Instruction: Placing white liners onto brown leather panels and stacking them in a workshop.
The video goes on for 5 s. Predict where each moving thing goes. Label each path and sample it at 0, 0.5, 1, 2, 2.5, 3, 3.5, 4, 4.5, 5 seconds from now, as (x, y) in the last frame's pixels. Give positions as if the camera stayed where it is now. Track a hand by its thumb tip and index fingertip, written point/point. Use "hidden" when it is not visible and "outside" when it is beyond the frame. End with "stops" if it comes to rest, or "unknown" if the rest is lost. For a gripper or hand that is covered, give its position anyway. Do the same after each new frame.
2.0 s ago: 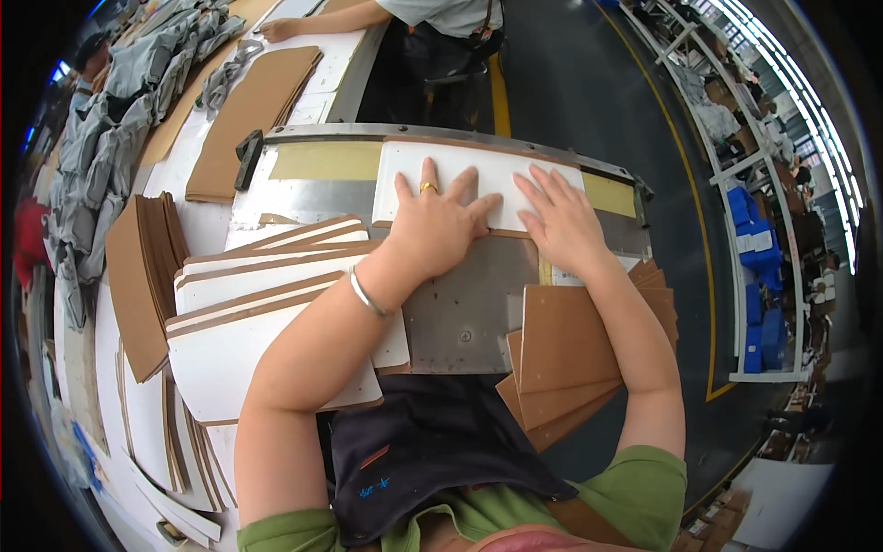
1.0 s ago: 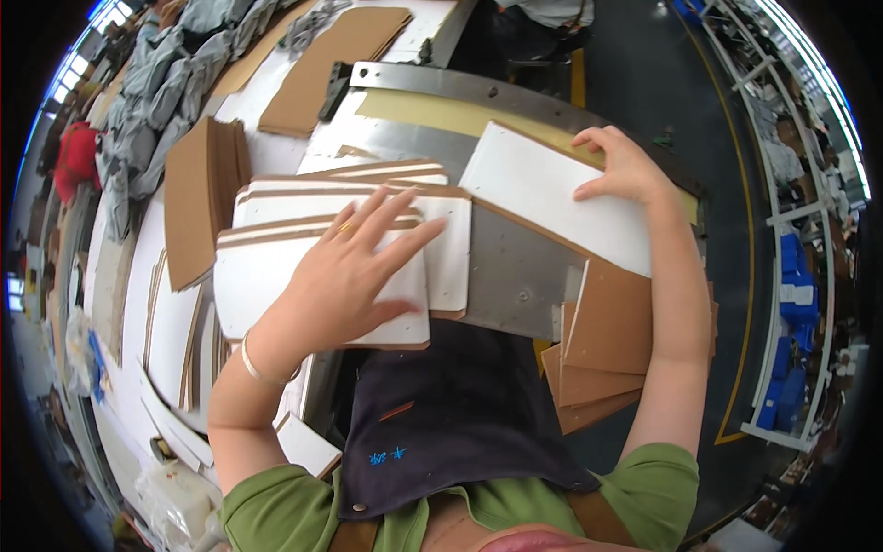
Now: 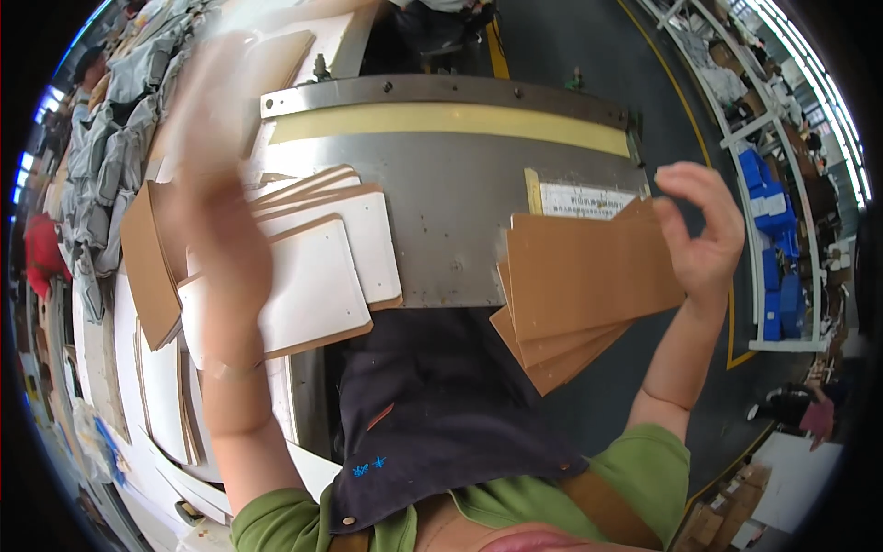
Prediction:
brown leather panel with white liner: (235, 117) (459, 153) (462, 151) (496, 130) (469, 144) (469, 147) (488, 176) (613, 244) (574, 273) (574, 273)
brown leather panel with white liner: (279, 290) (279, 290) (279, 290) (279, 290) (279, 290) (279, 290) (279, 290) (142, 279) (471, 143) (472, 147)
left hand: (242, 174)/(224, 133) (479, 188)/(472, 141) (484, 180)/(474, 137) (501, 190)/(504, 133) (479, 179)/(482, 140) (477, 185)/(486, 145) (336, 349)/(336, 277) (165, 342)/(170, 327) (503, 203)/(498, 149) (474, 191)/(486, 153)
right hand: (651, 200)/(657, 178) (509, 163)/(505, 130) (512, 152)/(502, 125) (543, 167)/(542, 145) (510, 161)/(498, 128) (506, 158)/(499, 131) (510, 171)/(497, 124) (669, 279)/(666, 254) (568, 138)/(565, 118) (520, 174)/(516, 143)

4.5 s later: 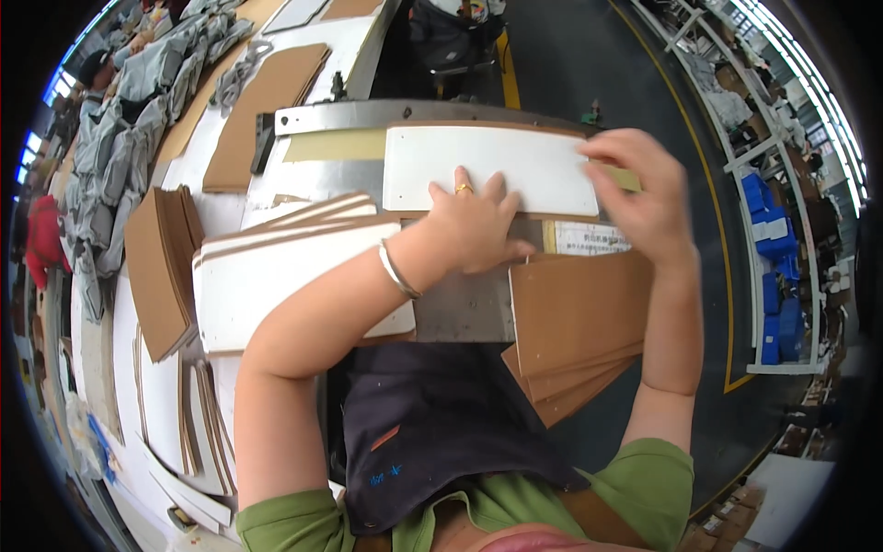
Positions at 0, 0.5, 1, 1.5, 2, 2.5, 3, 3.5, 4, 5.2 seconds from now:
brown leather panel with white liner: (491, 171) (490, 173) (487, 177) (515, 179) (502, 179) (479, 165) (482, 172) (500, 203) (501, 186) (586, 300)
brown leather panel with white liner: (301, 287) (301, 287) (301, 287) (301, 287) (301, 287) (301, 287) (301, 287) (301, 287) (302, 292) (61, 304)
left hand: (520, 233)/(517, 178) (490, 219)/(504, 180) (486, 212)/(501, 178) (514, 223)/(528, 163) (504, 232)/(515, 173) (489, 206)/(489, 162) (488, 210)/(489, 164) (480, 265)/(499, 213) (298, 340)/(298, 283) (74, 325)/(82, 309)
right hand: (592, 174)/(591, 155) (537, 202)/(534, 170) (536, 184)/(527, 153) (528, 152)/(516, 120) (548, 223)/(541, 198) (526, 184)/(519, 151) (529, 180)/(518, 151) (514, 192)/(513, 152) (543, 178)/(532, 134) (372, 315)/(341, 270)

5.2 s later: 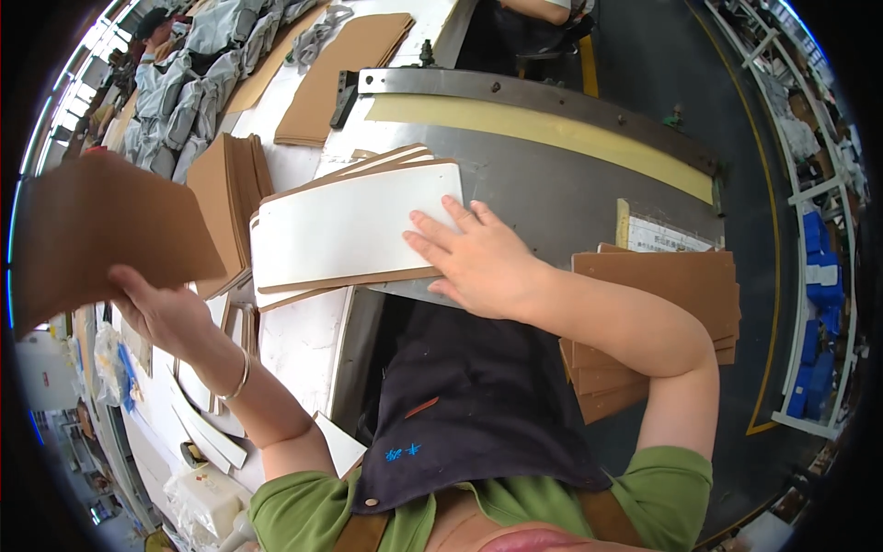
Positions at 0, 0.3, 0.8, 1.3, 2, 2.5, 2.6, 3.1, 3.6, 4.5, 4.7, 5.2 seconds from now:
brown leather panel with white liner: (110, 235) (572, 113) (559, 158) (558, 165) (638, 91) (570, 163) (570, 155) (570, 162) (573, 183) (646, 302) (644, 309) (644, 309)
brown leather panel with white liner: (359, 226) (357, 233) (357, 233) (357, 233) (357, 233) (357, 233) (357, 233) (357, 233) (357, 233) (162, 115) (576, 132) (551, 163)
left hand: (122, 255)/(133, 242) (541, 151)/(568, 115) (577, 202)/(583, 158) (577, 209)/(586, 163) (608, 213)/(628, 152) (560, 203)/(579, 174) (561, 193)/(578, 165) (559, 195)/(578, 167) (399, 308)/(427, 226) (229, 171)/(211, 137) (548, 172)/(572, 130) (564, 204)/(564, 153)
right hand: (434, 284)/(410, 235) (484, 336)/(475, 309) (606, 184)/(606, 149) (608, 180)/(606, 149) (692, 121)/(694, 92) (606, 191)/(606, 161) (600, 191)/(599, 156) (596, 185)/(595, 150) (581, 187)/(578, 137) (660, 347)/(665, 322) (628, 235)/(629, 217) (603, 186)/(602, 153)

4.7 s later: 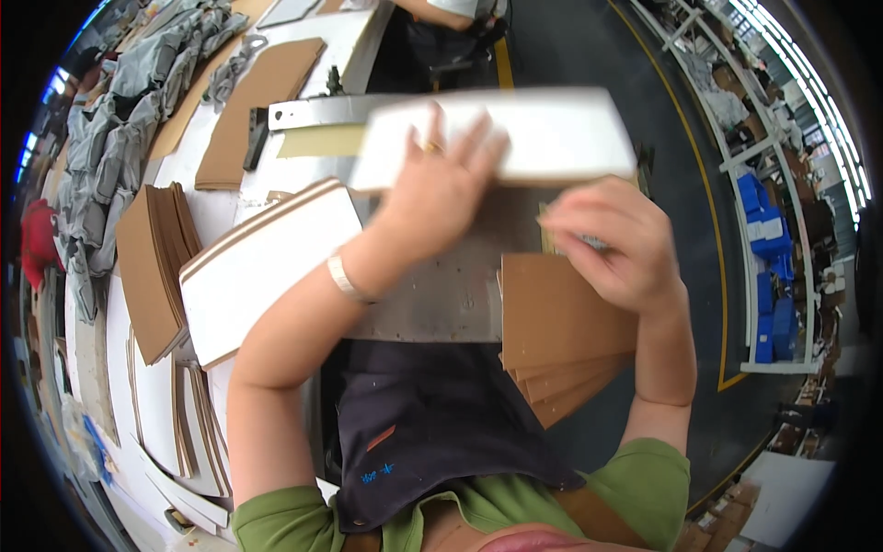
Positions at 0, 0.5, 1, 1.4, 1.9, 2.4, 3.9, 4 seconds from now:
brown leather panel with white liner: (494, 139) (473, 173) (469, 175) (496, 198) (544, 102) (486, 170) (494, 210) (498, 190)
left hand: (468, 185)/(490, 139) (490, 214)/(485, 162) (489, 212)/(485, 160) (507, 254)/(524, 212) (520, 207)/(534, 147) (481, 223)/(472, 179) (290, 340)/(282, 272) (266, 334)/(262, 279)
right hand: (558, 239)/(555, 221) (528, 189)/(523, 156) (525, 183)/(521, 151) (500, 160)/(497, 141) (583, 156)/(583, 130) (524, 205)/(517, 168) (514, 201)/(507, 154) (525, 176)/(528, 140)

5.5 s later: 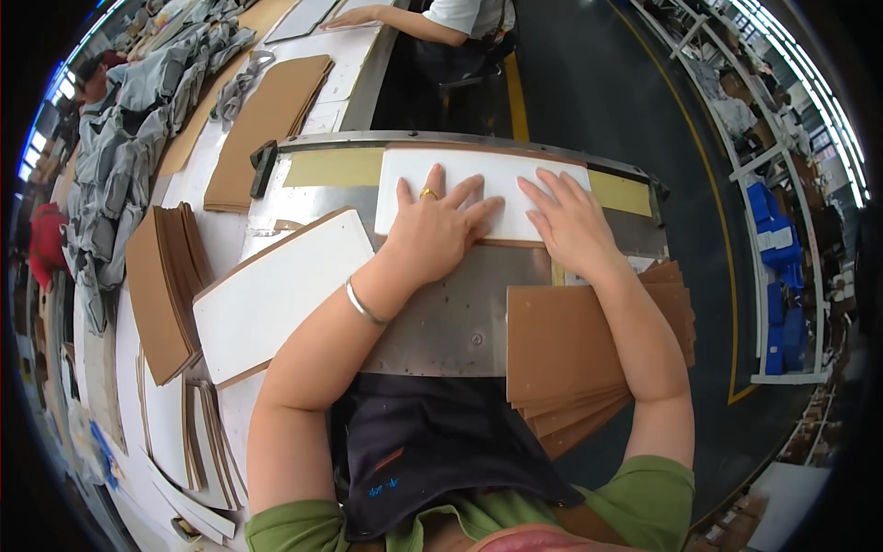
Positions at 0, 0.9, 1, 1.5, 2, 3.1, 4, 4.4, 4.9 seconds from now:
brown leather panel with white liner: (483, 195) (503, 222) (502, 218) (504, 196) (477, 191) (494, 223) (583, 353) stops
brown leather panel with white liner: (287, 297) (287, 297) (287, 297) (287, 297) (287, 297) (287, 297) (272, 134) (493, 195) (486, 193)
left hand: (480, 236)/(493, 205) (497, 261)/(503, 221) (502, 250)/(508, 210) (504, 242)/(505, 186) (471, 217)/(475, 179) (458, 279)/(477, 219) (217, 245)/(228, 197) (491, 243)/(495, 199) (482, 231)/(477, 178)
right hand: (530, 219)/(521, 189) (508, 192)/(507, 169) (518, 193)/(511, 162) (544, 243)/(535, 221) (533, 210)/(528, 175) (519, 180)/(517, 157) (614, 410)/(611, 384) (529, 209)/(526, 182) (526, 203)/(522, 169)

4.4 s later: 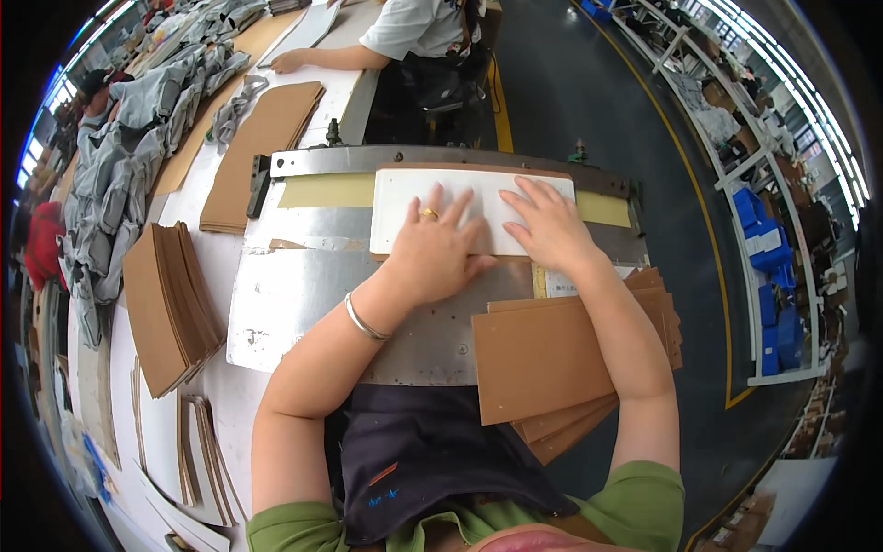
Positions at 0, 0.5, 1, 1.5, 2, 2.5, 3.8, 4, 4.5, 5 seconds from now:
brown leather panel with white liner: (475, 211) (468, 210) (483, 240) (479, 210) (461, 199) (468, 205) (532, 181) (597, 294) (581, 326) (597, 357)
fanned stack of brown leather panels: (579, 371) (579, 371) (579, 371) (579, 371) (579, 371) (579, 371) (579, 371) (579, 371) (569, 356) (613, 356)
left hand: (474, 258)/(476, 216) (465, 246)/(460, 196) (472, 273)/(479, 219) (490, 241)/(486, 182) (473, 271)/(473, 220) (466, 246)/(458, 193) (391, 216)/(373, 167) (360, 242)/(358, 206) (515, 375)/(514, 323) (534, 385)/(490, 311)
right hand: (510, 224)/(506, 199) (507, 218)/(502, 187) (493, 204)/(497, 175) (506, 188)/(509, 178) (535, 243)/(533, 250) (501, 235)/(498, 196) (628, 207)/(632, 178) (693, 328)/(693, 323) (653, 312)/(648, 293) (684, 376)/(708, 340)

